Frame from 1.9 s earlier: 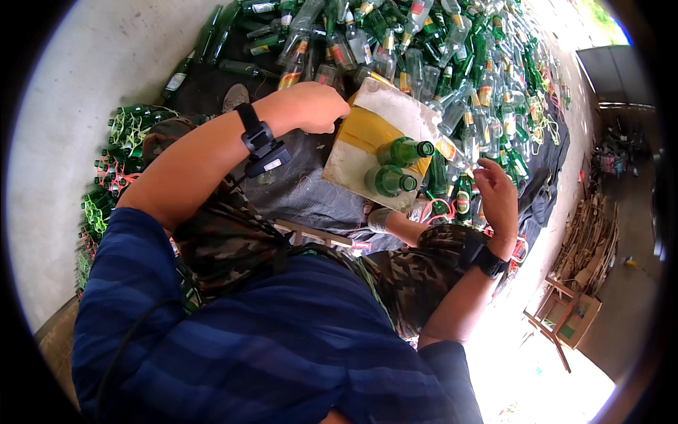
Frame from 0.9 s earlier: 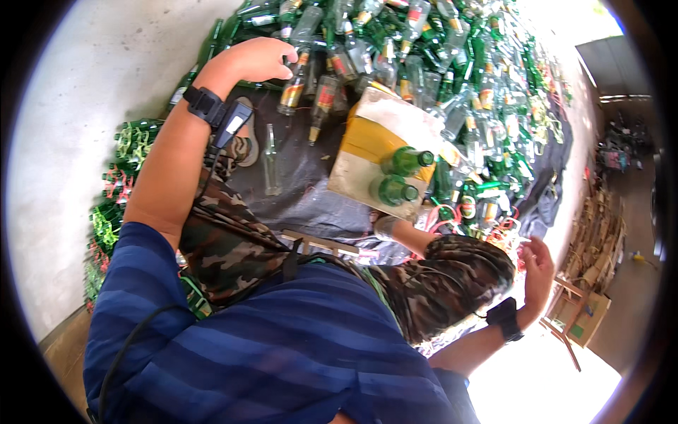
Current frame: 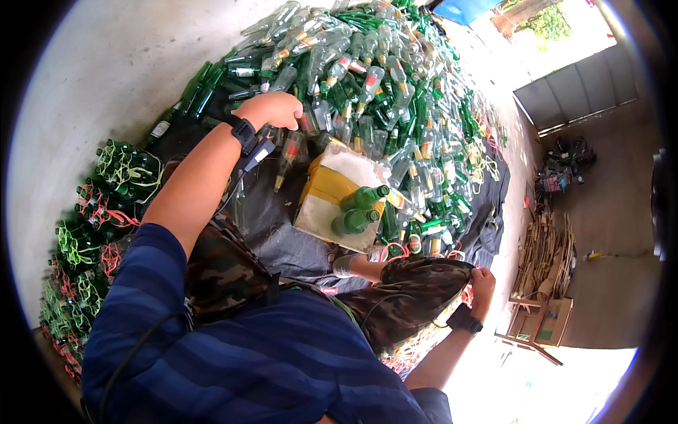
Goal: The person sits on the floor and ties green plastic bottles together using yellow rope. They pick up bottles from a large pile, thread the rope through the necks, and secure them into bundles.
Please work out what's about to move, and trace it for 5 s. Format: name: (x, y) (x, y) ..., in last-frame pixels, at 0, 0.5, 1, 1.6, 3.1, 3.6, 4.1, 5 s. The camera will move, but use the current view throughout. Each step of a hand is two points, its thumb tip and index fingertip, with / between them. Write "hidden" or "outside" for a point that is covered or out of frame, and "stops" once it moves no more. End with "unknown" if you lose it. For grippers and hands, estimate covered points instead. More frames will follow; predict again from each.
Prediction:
green glass bottle: (212, 122) (212, 122) (212, 122) (212, 122) (234, 118) (324, 112) (378, 157) (384, 174)
left hand: (292, 128)/(295, 117) (287, 128)/(288, 119) (289, 160)/(289, 154) (233, 162)/(232, 162) (239, 121)/(236, 119) (326, 108)/(321, 93) (386, 161)/(387, 147) (390, 183)/(390, 169)
right hand: (475, 270)/(472, 275) (477, 250)/(475, 253) (527, 197)/(523, 193) (480, 182)/(478, 181) (475, 183)/(474, 185) (454, 170)/(451, 172) (415, 166)/(412, 168) (409, 173)/(407, 173)

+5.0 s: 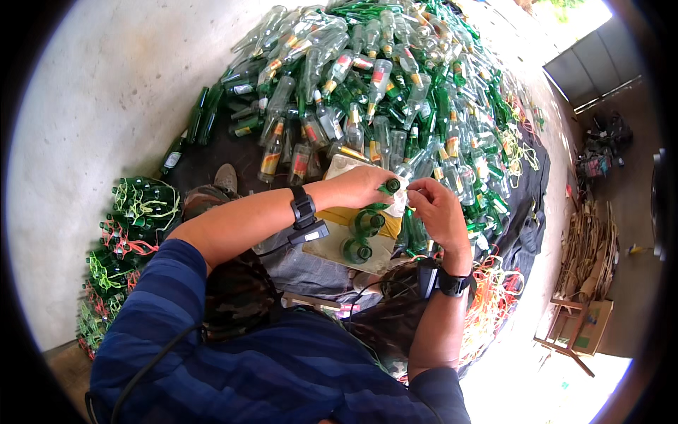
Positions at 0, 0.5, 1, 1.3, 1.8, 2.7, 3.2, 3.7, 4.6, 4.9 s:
left hand: (393, 203)/(395, 185) (392, 205)/(393, 186) (390, 205)/(394, 186) (388, 204)/(393, 186) (382, 205)/(388, 185) (302, 116)/(303, 110) (182, 105)/(184, 101) (183, 171)/(183, 169) (216, 141)/(205, 137) (219, 144)/(207, 139)
right hand: (412, 193)/(411, 191) (408, 194)/(409, 190) (410, 194)/(411, 190) (411, 194)/(412, 191) (412, 194)/(412, 191) (426, 187)/(425, 185) (437, 183)/(435, 180) (439, 184)/(437, 183) (449, 192)/(449, 193) (447, 192)/(447, 192)

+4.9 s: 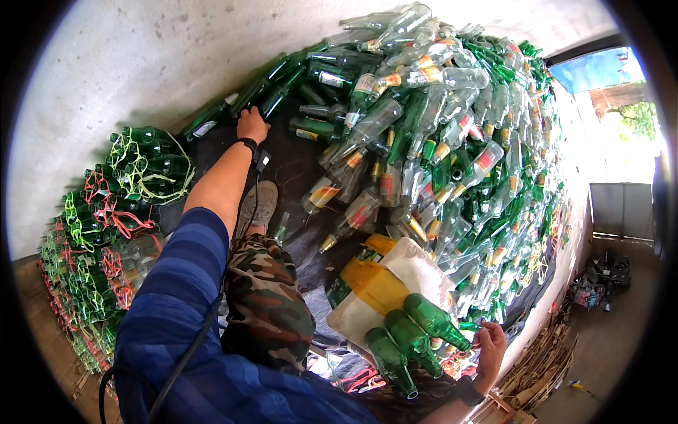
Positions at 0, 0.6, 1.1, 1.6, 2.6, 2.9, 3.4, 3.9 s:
green glass bottle: (276, 98) (259, 141) (569, 405) (498, 357) (499, 315) (478, 315) (460, 307) (458, 308)
left hand: (267, 126)/(255, 112) (258, 167)/(246, 158) (397, 314)/(416, 213) (451, 325)/(495, 304) (438, 280)/(445, 267) (434, 290)/(437, 280) (435, 283)/(438, 272) (426, 277)/(428, 265)
right hand: (485, 327)/(483, 324) (483, 329)/(482, 325) (502, 343)/(499, 336) (504, 347)/(512, 330) (525, 310)/(522, 306) (499, 299)/(499, 297) (475, 291)/(477, 290) (467, 298)/(475, 289)

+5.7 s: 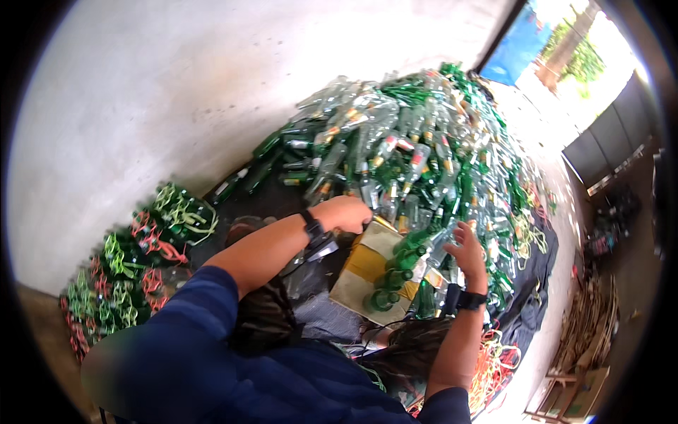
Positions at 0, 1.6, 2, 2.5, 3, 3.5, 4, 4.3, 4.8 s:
green glass bottle: (262, 173) (262, 173) (262, 173) (262, 173) (262, 173) (261, 181) (237, 150) (252, 111) (342, 159)
left hand: (357, 230)/(359, 223) (229, 247)/(226, 247) (243, 252)/(241, 248) (248, 210)/(248, 215) (254, 190)/(250, 183) (263, 200)/(252, 194) (242, 174)/(252, 172) (260, 106)/(267, 101) (355, 175)/(341, 145)
right hand: (445, 246)/(459, 222) (462, 260)/(465, 252) (467, 266)/(470, 258) (474, 271)/(476, 265) (481, 278)/(482, 274) (482, 282)/(484, 278) (482, 268)/(484, 263) (482, 257)/(482, 252) (491, 270)/(489, 268)

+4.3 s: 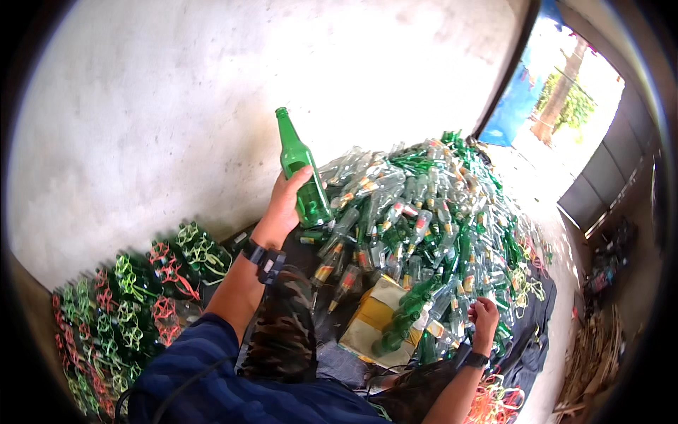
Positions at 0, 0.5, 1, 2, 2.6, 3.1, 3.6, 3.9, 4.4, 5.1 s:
green glass bottle: (303, 174) (365, 221) (374, 226) (368, 248) (375, 306) (381, 316) stops
left hand: (309, 171)/(312, 168) (373, 235)/(362, 210) (385, 236)/(374, 210) (376, 235)/(374, 231) (381, 311)/(386, 302) (383, 324)/(388, 315) (382, 331)/(388, 321) stops
right hand: (479, 302)/(478, 299) (488, 313)/(486, 312) (478, 312)/(477, 311) (474, 312)/(473, 311) stops

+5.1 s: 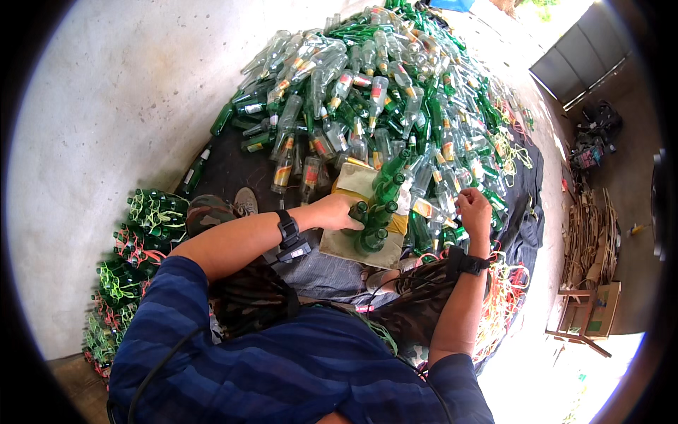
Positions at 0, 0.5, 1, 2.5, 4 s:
green bottle with white labels: (194, 173) (194, 173) (194, 173) (194, 173) (208, 175)
left hand: (360, 229)/(364, 211) (362, 230)/(366, 211) (338, 208)/(349, 193) (216, 224)/(213, 227) (210, 190)/(199, 185)
right hand: (461, 195)/(460, 194) (461, 195)/(460, 194) (459, 195)/(458, 193) (450, 195)/(448, 195) (460, 211)/(459, 210)

